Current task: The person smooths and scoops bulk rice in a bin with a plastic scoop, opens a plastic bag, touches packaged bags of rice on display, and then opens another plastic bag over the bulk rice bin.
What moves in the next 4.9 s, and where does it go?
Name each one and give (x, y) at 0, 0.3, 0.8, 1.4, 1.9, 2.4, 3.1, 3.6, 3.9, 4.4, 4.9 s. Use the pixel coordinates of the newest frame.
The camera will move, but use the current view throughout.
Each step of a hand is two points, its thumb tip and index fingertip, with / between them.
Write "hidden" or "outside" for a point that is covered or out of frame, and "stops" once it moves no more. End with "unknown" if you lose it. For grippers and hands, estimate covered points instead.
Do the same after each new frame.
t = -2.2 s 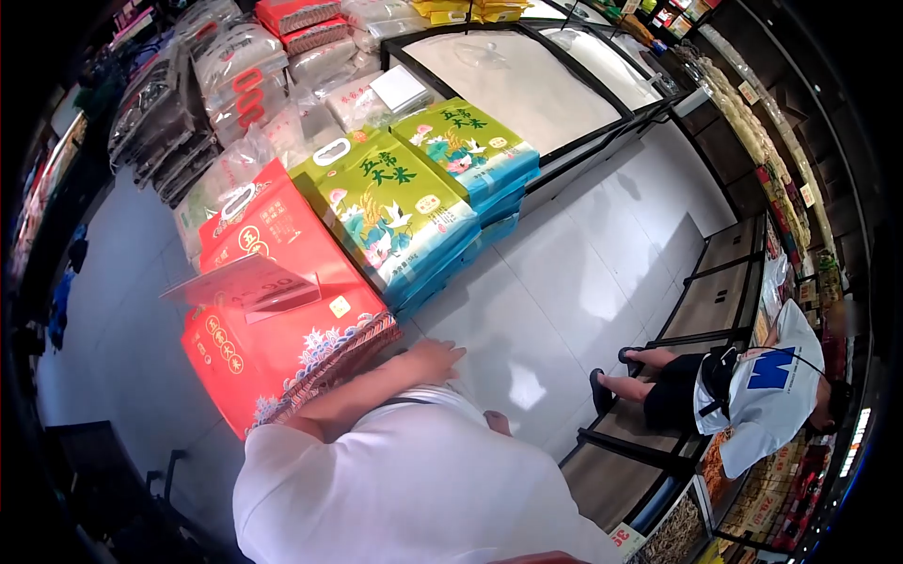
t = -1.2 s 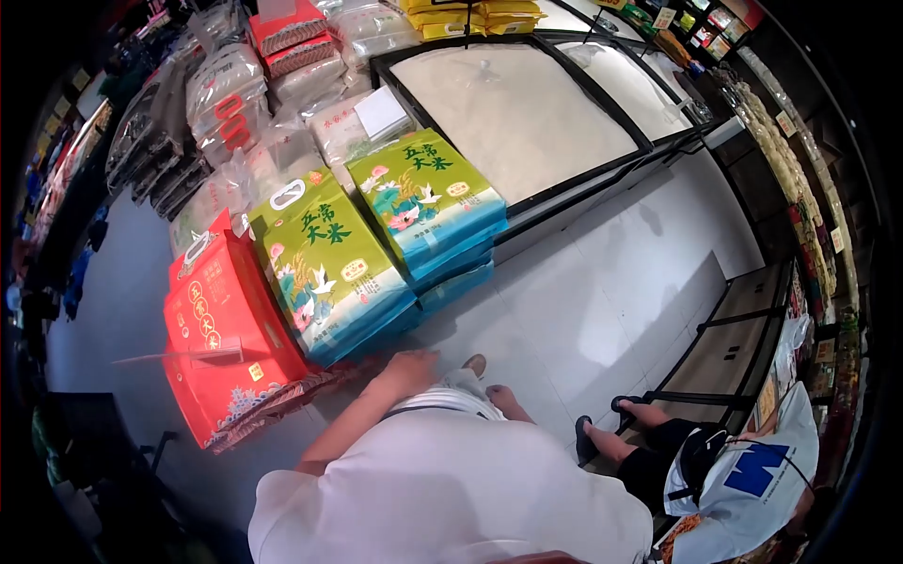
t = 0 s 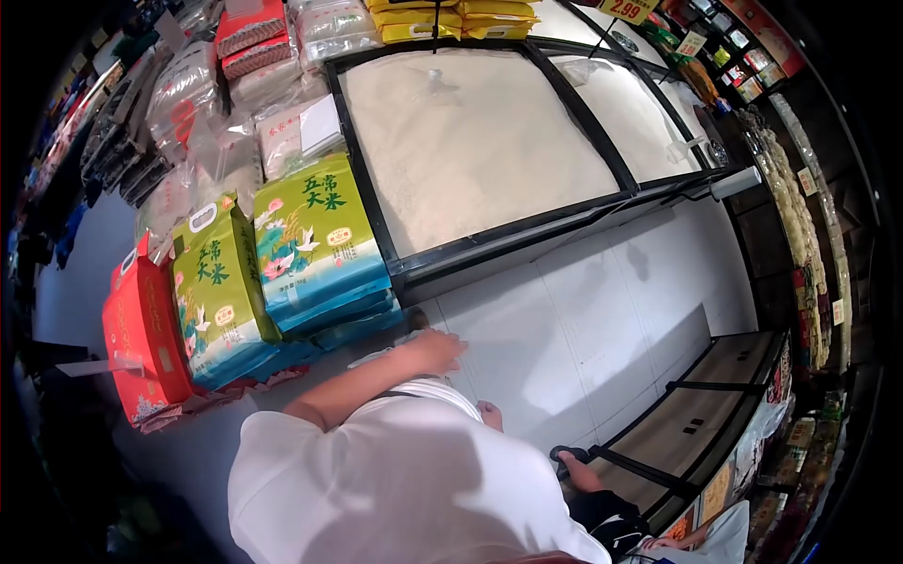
left hand: (457, 368)/(465, 343) (481, 272)/(477, 236) (446, 237)/(422, 205) (440, 220)/(407, 203) (440, 218)/(408, 200) (441, 216)/(411, 202) (442, 224)/(418, 206) (536, 196)/(512, 181) (613, 191)/(596, 169) (643, 163)/(630, 142) (634, 157)/(624, 137)
right hand: (482, 403)/(482, 400) (515, 295)/(513, 290) (476, 233)/(473, 227) (492, 205)/(484, 200) (461, 119)/(456, 101) (433, 85)/(424, 75) (548, 196)/(544, 192) (629, 234)/(623, 230) (662, 240)/(658, 238) (682, 204)/(678, 202) (701, 168)/(693, 168)

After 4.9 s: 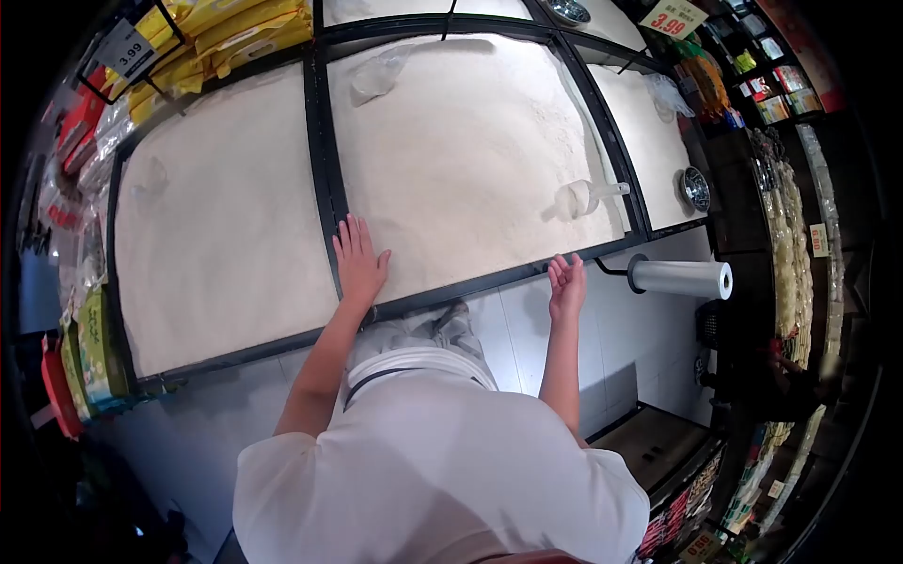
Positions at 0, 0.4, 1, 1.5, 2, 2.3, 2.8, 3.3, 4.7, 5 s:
clear plastic scoop: (580, 199) (580, 200) (566, 195) (455, 186) (408, 197) (472, 182) (548, 168) (473, 194) (565, 175) (542, 157)
right hand: (581, 261)/(572, 254) (629, 203)/(612, 199) (581, 192)/(570, 183) (478, 216)/(477, 188) (436, 218)/(437, 210) (496, 212)/(497, 207) (562, 198)/(562, 197) (507, 217)/(507, 211) (585, 204)/(584, 200) (560, 191)/(561, 187)

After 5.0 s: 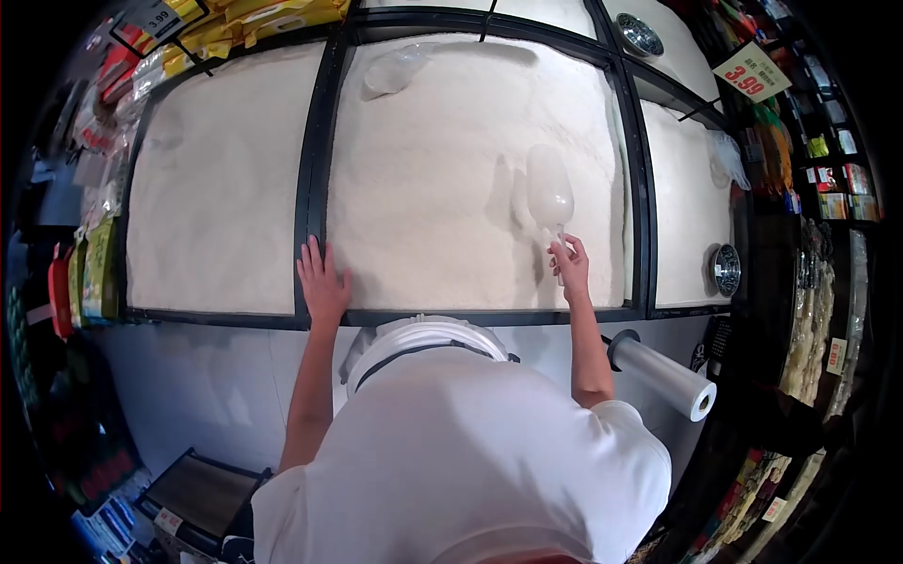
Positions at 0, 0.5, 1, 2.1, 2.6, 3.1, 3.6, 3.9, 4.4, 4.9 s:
clear plastic scoop: (550, 197) (376, 166) (426, 141) (563, 122) (567, 120) (484, 76) (540, 77) (560, 76) (582, 98) (594, 173)
right hand: (553, 243)/(557, 238) (398, 195)/(403, 186) (450, 175)/(453, 167) (565, 156)/(567, 156) (564, 156)/(566, 156) (497, 106)/(500, 104) (548, 107)/(550, 109) (564, 105)/(565, 108) (574, 122)/(573, 127) (578, 198)/(575, 201)

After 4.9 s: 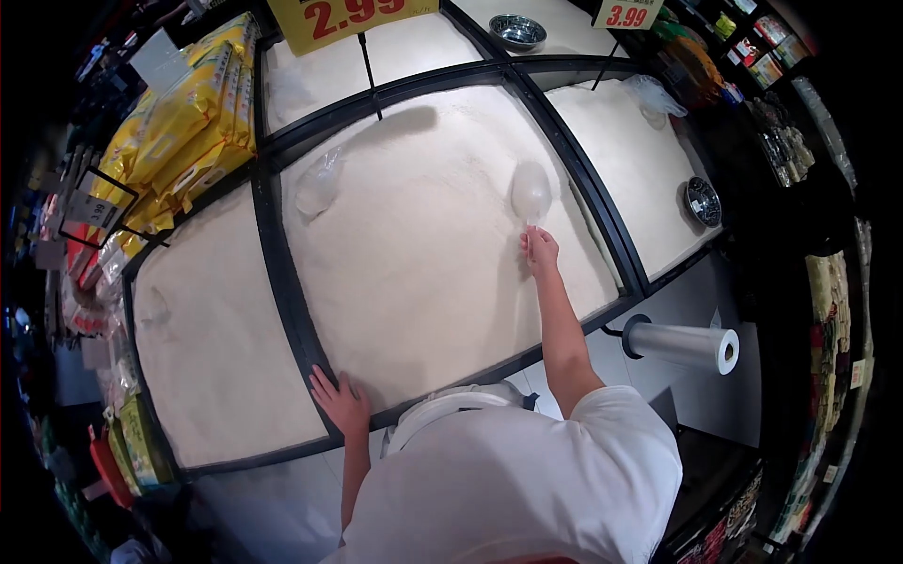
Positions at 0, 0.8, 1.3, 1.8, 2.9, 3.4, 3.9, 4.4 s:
clear plastic scoop: (532, 195) (498, 221) (470, 170) (541, 257) (561, 257) (473, 326) (507, 313) (485, 218)
right hand: (528, 225)/(527, 229) (497, 261)/(499, 262) (465, 195)/(468, 198) (534, 289)/(533, 292) (580, 304)/(584, 279) (522, 352)/(510, 331) (547, 349)/(536, 327) (507, 270)/(506, 244)

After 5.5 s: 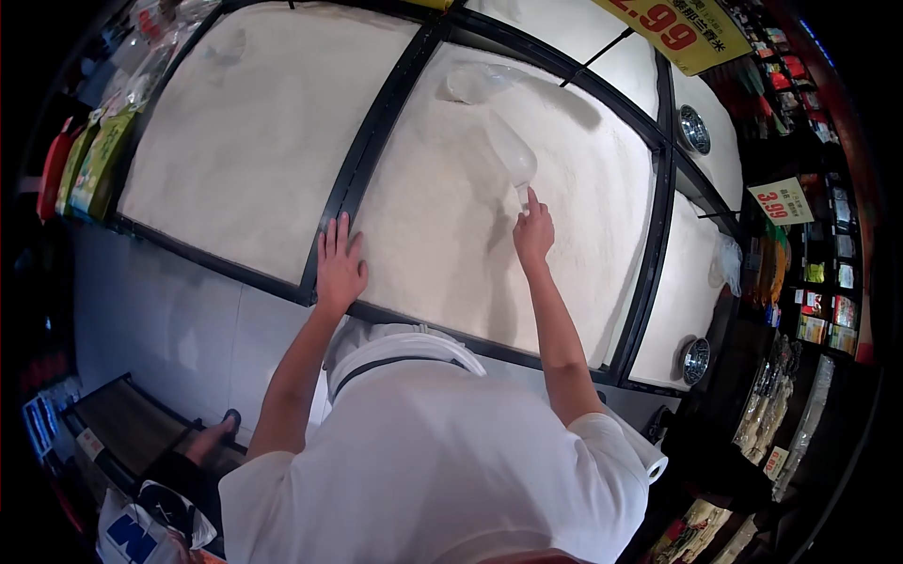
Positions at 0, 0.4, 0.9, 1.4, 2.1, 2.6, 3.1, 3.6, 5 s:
clear plastic scoop: (514, 155) (508, 137) (465, 135) (432, 232) (463, 283) (546, 302) (580, 339) (615, 351) (602, 343)
left hand: (360, 262)/(358, 233) (359, 261)/(356, 235) (359, 261)/(357, 236) (359, 262)/(357, 233) (360, 261)/(359, 235) (372, 266)/(376, 247) (371, 265)/(371, 257) (376, 267)/(369, 267) (372, 262)/(368, 250)
right hand: (524, 219)/(529, 189) (526, 190)/(526, 163) (500, 183)/(491, 154) (481, 276)/(463, 250) (503, 331)/(495, 304) (572, 358)/(574, 329) (603, 366)/(602, 360) (633, 371)/(631, 368) (495, 58)/(499, 52)

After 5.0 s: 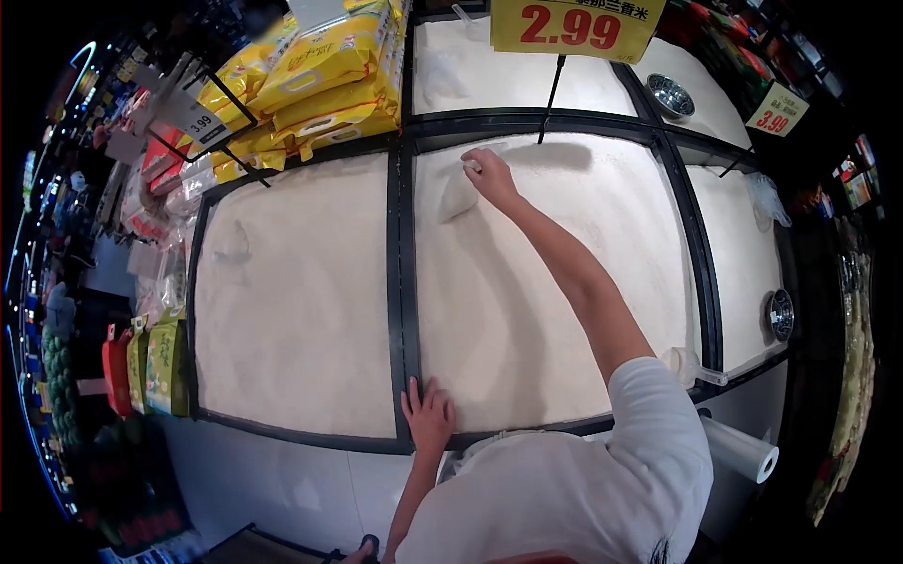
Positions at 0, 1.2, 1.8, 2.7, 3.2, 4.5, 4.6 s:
thin clear plastic bag: (459, 195) (544, 373) (536, 388) (559, 356) (556, 322) (585, 294) (585, 293)
left hand: (449, 403)/(442, 395) (547, 401)/(528, 366) (541, 400)/(528, 371) (565, 372)/(561, 366) (573, 322)/(573, 306) (616, 312)/(649, 301) (612, 307)/(644, 296)
right hand: (466, 168)/(465, 159) (577, 395)/(580, 380) (592, 385)/(585, 396) (619, 348)/(613, 339) (607, 353)/(611, 346) (613, 266)/(590, 256) (615, 267)/(590, 257)

